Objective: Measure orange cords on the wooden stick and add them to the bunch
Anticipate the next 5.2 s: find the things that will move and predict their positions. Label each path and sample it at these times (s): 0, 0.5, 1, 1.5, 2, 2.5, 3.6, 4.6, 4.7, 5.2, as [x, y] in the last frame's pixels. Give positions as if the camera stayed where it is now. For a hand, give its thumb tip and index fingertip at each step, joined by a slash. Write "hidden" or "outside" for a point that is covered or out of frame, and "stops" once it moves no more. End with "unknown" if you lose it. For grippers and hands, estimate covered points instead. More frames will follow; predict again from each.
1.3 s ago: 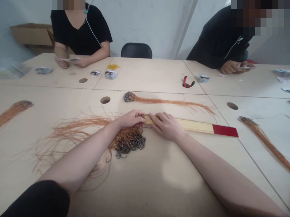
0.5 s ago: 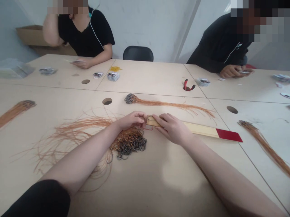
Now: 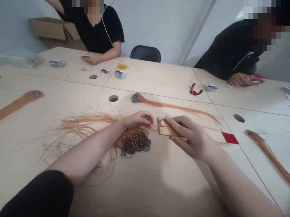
wooden measuring stick with red end: [203, 133] [205, 134] [205, 132] [196, 135] stops
orange cord with metal hook: [190, 129] [187, 129] [187, 128] [183, 130] [183, 130] [184, 130] [191, 125] [175, 114] [176, 112] [179, 108]
left hand: [151, 125]/[153, 123] [152, 127]/[155, 125] [156, 121]/[155, 124] [153, 115]/[153, 114] [153, 116]/[153, 115] [153, 116]/[154, 116] [149, 117]/[150, 114] [144, 106]/[144, 98] [141, 103]/[140, 96] [139, 100]/[137, 97]
right hand: [173, 138]/[165, 118] [164, 136]/[158, 121] [163, 132]/[159, 119] [160, 131]/[156, 123] [160, 130]/[155, 128] [160, 129]/[154, 124] [168, 124]/[164, 114] [172, 120]/[167, 116] [176, 117]/[170, 114] [190, 112]/[186, 109]

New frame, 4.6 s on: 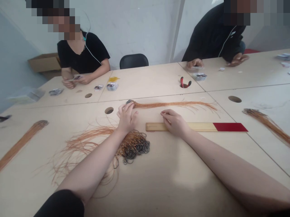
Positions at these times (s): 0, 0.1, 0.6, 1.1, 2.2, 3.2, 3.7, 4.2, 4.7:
orange cord with metal hook: [167, 112] [167, 110] [170, 105] [170, 105] hidden hidden hidden hidden hidden
left hand: [136, 112]/[135, 104] [134, 110]/[132, 103] [132, 107]/[130, 104] [134, 107]/[131, 104] [134, 107]/[132, 105] [135, 112]/[131, 106] [133, 126]/[136, 126] [131, 133]/[133, 135] [134, 132]/[133, 136]
right hand: [165, 118]/[160, 116] [168, 115]/[163, 114] [182, 106]/[178, 104] [180, 107]/[177, 107] [179, 108]/[177, 104] [180, 109]/[178, 104] stops

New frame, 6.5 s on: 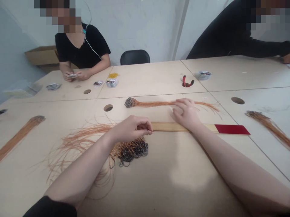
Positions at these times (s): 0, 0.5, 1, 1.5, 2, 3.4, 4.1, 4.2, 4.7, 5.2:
orange cord with metal hook: [123, 133] [134, 125] [139, 125] [143, 124] [145, 124] [149, 124] [151, 124] stops
left hand: [150, 133]/[152, 133] [148, 124]/[150, 124] [145, 127]/[149, 124] [147, 129]/[150, 126] [147, 129]/[150, 127] [147, 129]/[149, 126] [147, 129]/[149, 126] [148, 130]/[151, 126] [148, 125]/[149, 124] [148, 128]/[150, 125]
right hand: [173, 111]/[171, 105] [157, 125]/[158, 130] [159, 125]/[158, 127] [157, 126]/[155, 128] [157, 126]/[155, 127] [159, 124]/[158, 126] [156, 125]/[154, 125] stops

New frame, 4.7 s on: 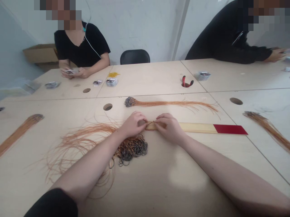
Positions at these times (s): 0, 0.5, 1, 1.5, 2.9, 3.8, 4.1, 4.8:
orange cord with metal hook: [151, 122] [151, 122] [152, 122] [153, 122] [166, 116] [183, 117] [183, 118] [177, 124]
right hand: [157, 123]/[155, 123] [157, 124]/[154, 124] [156, 124]/[154, 124] [157, 123]/[155, 124] [175, 114]/[182, 116] unknown

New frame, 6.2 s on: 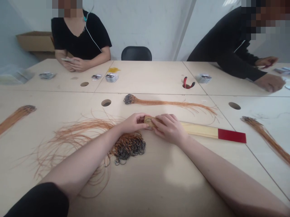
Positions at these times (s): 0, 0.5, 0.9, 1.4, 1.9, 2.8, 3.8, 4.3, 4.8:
left hand: [150, 127]/[154, 120] [149, 124]/[154, 120] [147, 124]/[152, 121] [148, 122]/[150, 123] stops
right hand: [156, 127]/[152, 121] [155, 128]/[151, 120] [155, 128]/[151, 119] [155, 127]/[151, 118] [155, 128]/[152, 118] [154, 128]/[150, 118] [154, 129]/[150, 119] [154, 128]/[150, 118] [153, 120]/[152, 119]

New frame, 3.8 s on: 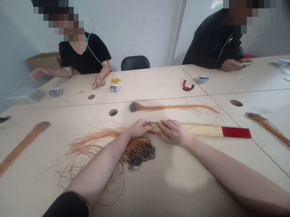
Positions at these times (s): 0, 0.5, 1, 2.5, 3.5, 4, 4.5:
wooden measuring stick with red end: [200, 130] [199, 129] [199, 130] [207, 136] [201, 132] stops
orange cord with metal hook: [183, 128] [184, 127] [184, 126] [188, 132] [186, 130] stops
right hand: [162, 133]/[157, 123] [162, 132]/[157, 123] [160, 124]/[159, 124] [166, 130]/[164, 130] [164, 128]/[158, 125] [162, 132]/[157, 127] [160, 134]/[157, 127]

